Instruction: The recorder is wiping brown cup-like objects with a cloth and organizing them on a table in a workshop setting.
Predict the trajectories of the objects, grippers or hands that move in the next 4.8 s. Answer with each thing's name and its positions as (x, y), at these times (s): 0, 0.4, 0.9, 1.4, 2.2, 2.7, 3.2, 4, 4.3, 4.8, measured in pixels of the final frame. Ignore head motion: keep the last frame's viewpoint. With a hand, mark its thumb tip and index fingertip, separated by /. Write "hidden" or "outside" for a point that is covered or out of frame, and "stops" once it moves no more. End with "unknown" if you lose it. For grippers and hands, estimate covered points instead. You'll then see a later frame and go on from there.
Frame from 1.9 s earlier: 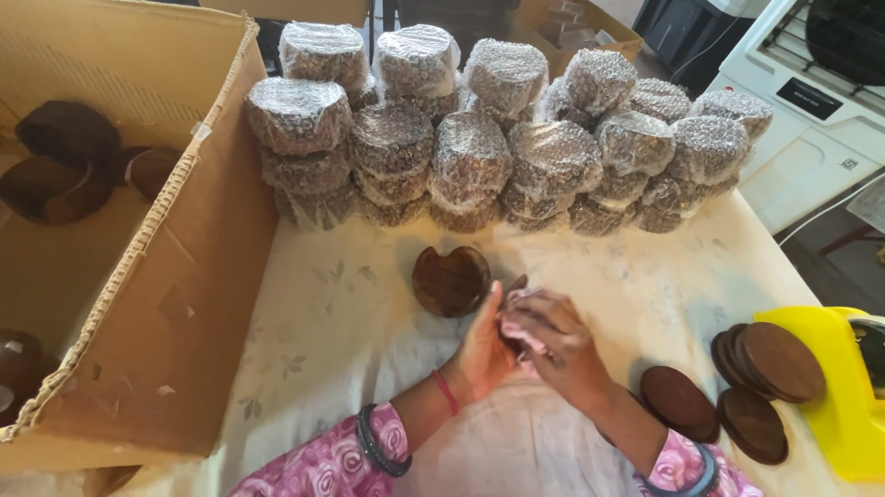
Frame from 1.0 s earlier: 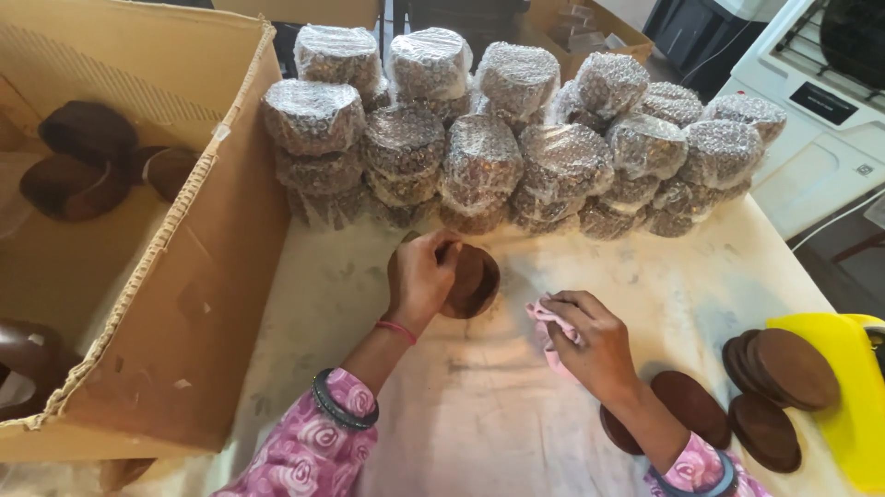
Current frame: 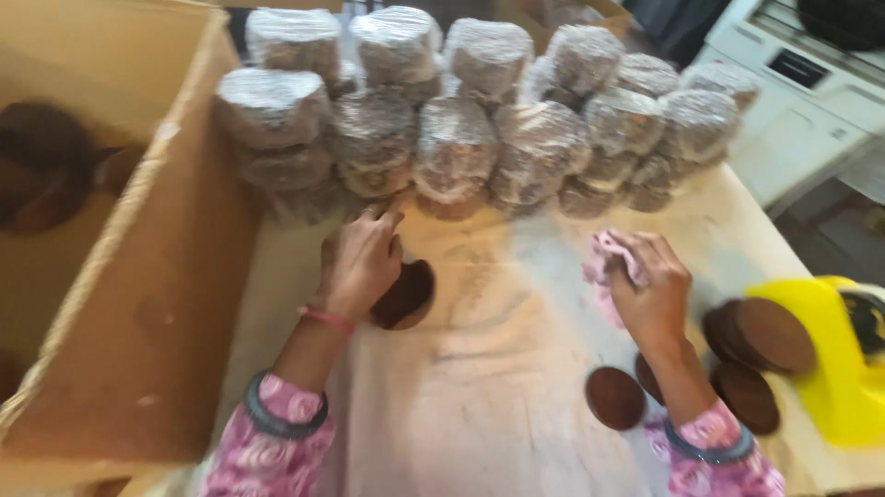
pink cloth: (608, 269) (584, 292) (589, 287) (525, 280) (478, 310) (475, 320) (477, 309) (481, 303) (486, 322) (487, 307)
round brown wooden coaster: (614, 398) (617, 395) (539, 339) (478, 295) (452, 306) (456, 303) (464, 311) (465, 305) stops
left hand: (401, 253)/(408, 235) (602, 430)/(611, 366) (601, 398)/(593, 374) (451, 278)/(477, 280) (429, 274)/(456, 261) (439, 276)/(460, 259) (456, 276)/(480, 265) (451, 277)/(479, 270) (441, 273)/(460, 256) (433, 271)/(470, 259)
right hand: (610, 253)/(610, 230) (586, 293)/(583, 263) (595, 291)/(579, 272) (531, 297)/(521, 266) (503, 334)/(469, 310) (504, 346)/(466, 330) (499, 338)/(467, 315) (501, 333)/(472, 305) (499, 351)/(472, 328) (502, 334)/(477, 301)

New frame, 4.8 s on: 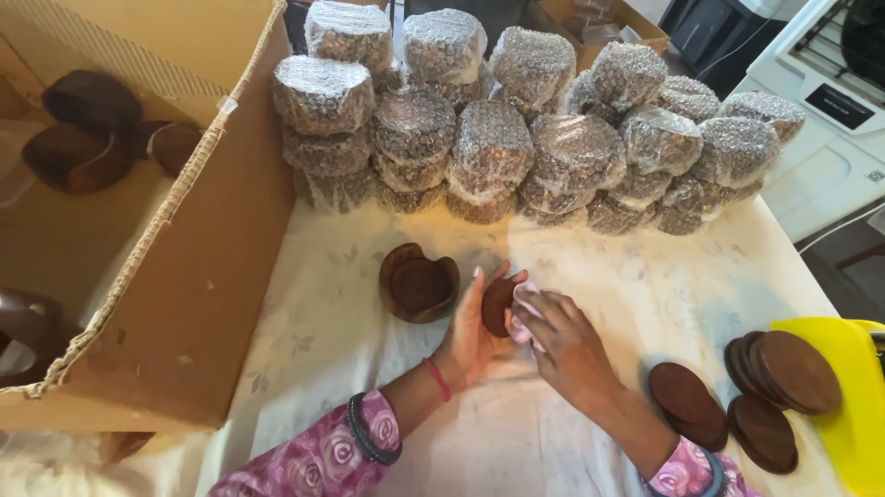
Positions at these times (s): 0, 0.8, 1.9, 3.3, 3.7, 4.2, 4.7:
pink cloth: (524, 315) (542, 339) (506, 330) (540, 335) (509, 343) (546, 334) (558, 334)
round brown wooden coaster: (501, 308) (512, 323) (494, 311) (509, 313) (508, 310) (515, 309) (522, 308)
left hand: (475, 272)/(511, 266) (494, 280)/(510, 304) (469, 269)/(507, 259) (485, 277)/(510, 289) (478, 276)/(532, 289) (532, 310)/(535, 275) (513, 295)/(513, 280)
right hand: (537, 344)/(516, 307) (536, 336)/(533, 302) (523, 360)/(495, 317) (539, 335)/(537, 309) (520, 358)/(502, 316) (536, 334)/(542, 284) (552, 314)/(552, 305)

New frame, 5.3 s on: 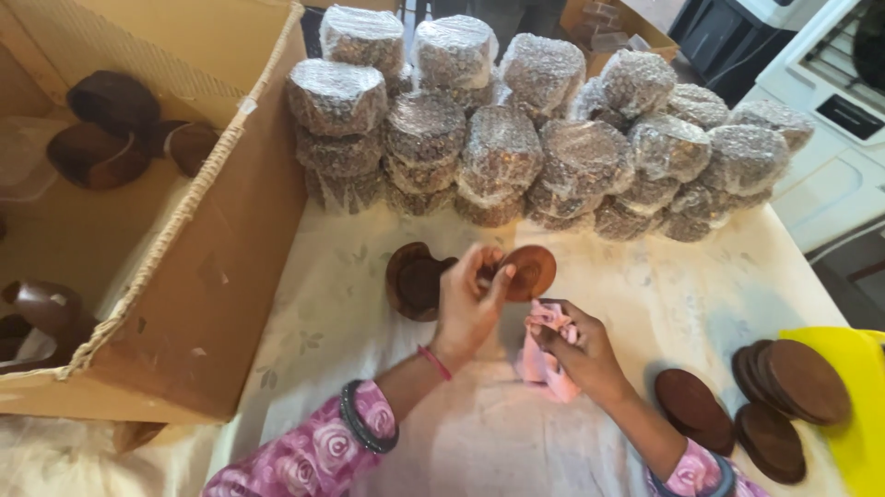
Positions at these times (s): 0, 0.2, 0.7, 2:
pink cloth: (548, 347) (557, 344) (551, 346) (557, 306)
round brown wooden coaster: (526, 273) (473, 247) (425, 272) (427, 288)
left hand: (508, 266)/(501, 258) (469, 229)/(464, 217) (427, 252)/(432, 248) (425, 265)/(434, 262)
right hand: (539, 328)/(536, 309) (547, 326)/(550, 304) (542, 328)/(544, 302) (554, 325)/(554, 294)

